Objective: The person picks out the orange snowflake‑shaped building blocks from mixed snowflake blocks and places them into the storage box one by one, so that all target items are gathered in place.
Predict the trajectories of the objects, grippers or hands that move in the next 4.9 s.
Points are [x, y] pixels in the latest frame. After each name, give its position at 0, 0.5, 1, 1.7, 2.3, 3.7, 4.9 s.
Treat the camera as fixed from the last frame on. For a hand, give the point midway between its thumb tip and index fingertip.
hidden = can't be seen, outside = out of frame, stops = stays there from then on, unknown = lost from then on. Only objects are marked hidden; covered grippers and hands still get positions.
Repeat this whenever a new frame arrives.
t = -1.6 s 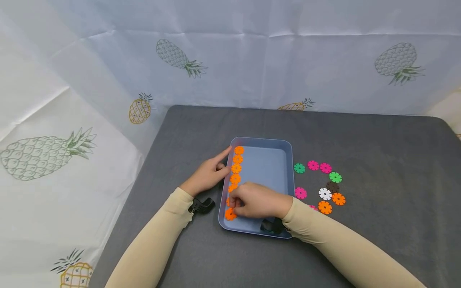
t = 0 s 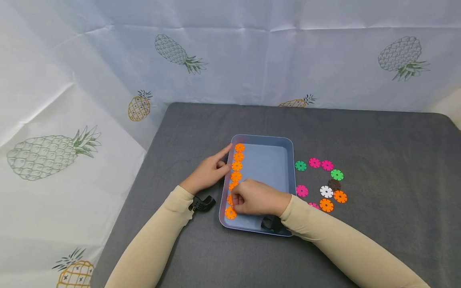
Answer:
right hand: [238, 209] [236, 209] [235, 207] [241, 205] [257, 206] [300, 211] [316, 228]

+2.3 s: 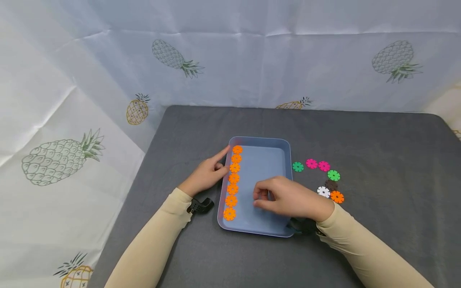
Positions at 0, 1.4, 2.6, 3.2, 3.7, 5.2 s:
orange snowflake block: hidden [316, 225] [314, 223] [315, 223] [317, 226] [293, 186]
right hand: [256, 208] [298, 212] [314, 228] [315, 230] [318, 232] [298, 188]

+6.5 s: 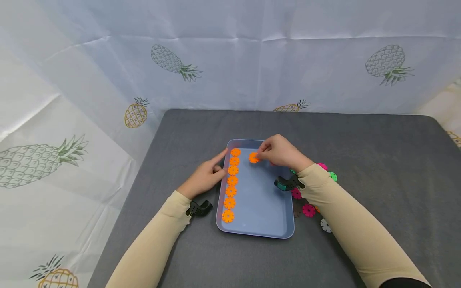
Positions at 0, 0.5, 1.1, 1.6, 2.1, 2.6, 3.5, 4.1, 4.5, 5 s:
orange snowflake block: [254, 158] [249, 156] [247, 154] stops
right hand: [258, 158] [252, 157] [250, 153] [250, 153] [249, 153] [249, 153] [256, 155] [265, 153] [271, 157] [285, 162]

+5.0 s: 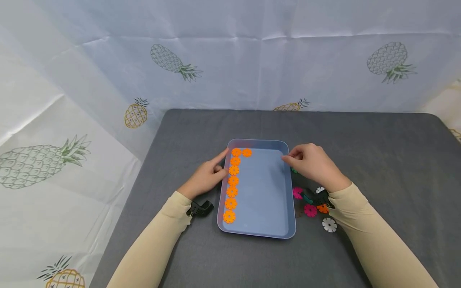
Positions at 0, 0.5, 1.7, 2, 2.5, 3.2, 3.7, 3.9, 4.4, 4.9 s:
orange snowflake block: [337, 195] [337, 195] [337, 195] [336, 197] [336, 197] [334, 197] [327, 191] [322, 188] [307, 179] [298, 169]
right hand: [286, 162] [299, 169] [335, 197] [337, 199] [338, 201] [339, 197] [330, 191] [325, 187] [312, 179] [303, 168]

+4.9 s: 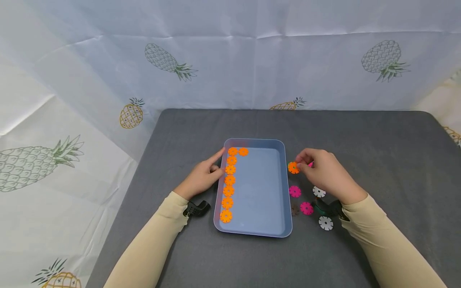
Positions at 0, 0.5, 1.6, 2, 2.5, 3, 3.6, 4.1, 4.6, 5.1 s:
orange snowflake block: [293, 167] [280, 162] [249, 157] [243, 157] [242, 159] stops
right hand: [299, 166] [284, 160] [251, 155] [245, 153] [245, 156] [247, 159] stops

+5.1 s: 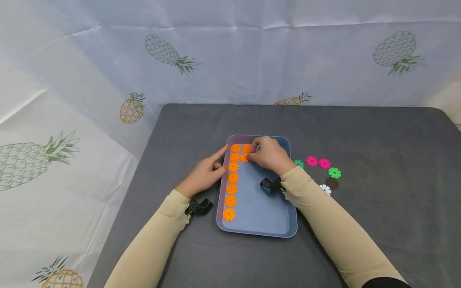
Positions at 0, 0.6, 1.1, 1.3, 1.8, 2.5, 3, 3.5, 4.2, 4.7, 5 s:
right hand: [250, 157] [251, 162] [255, 168] [257, 171] [273, 177] [301, 185] [318, 197] [325, 208] [326, 206] [326, 201] [325, 197]

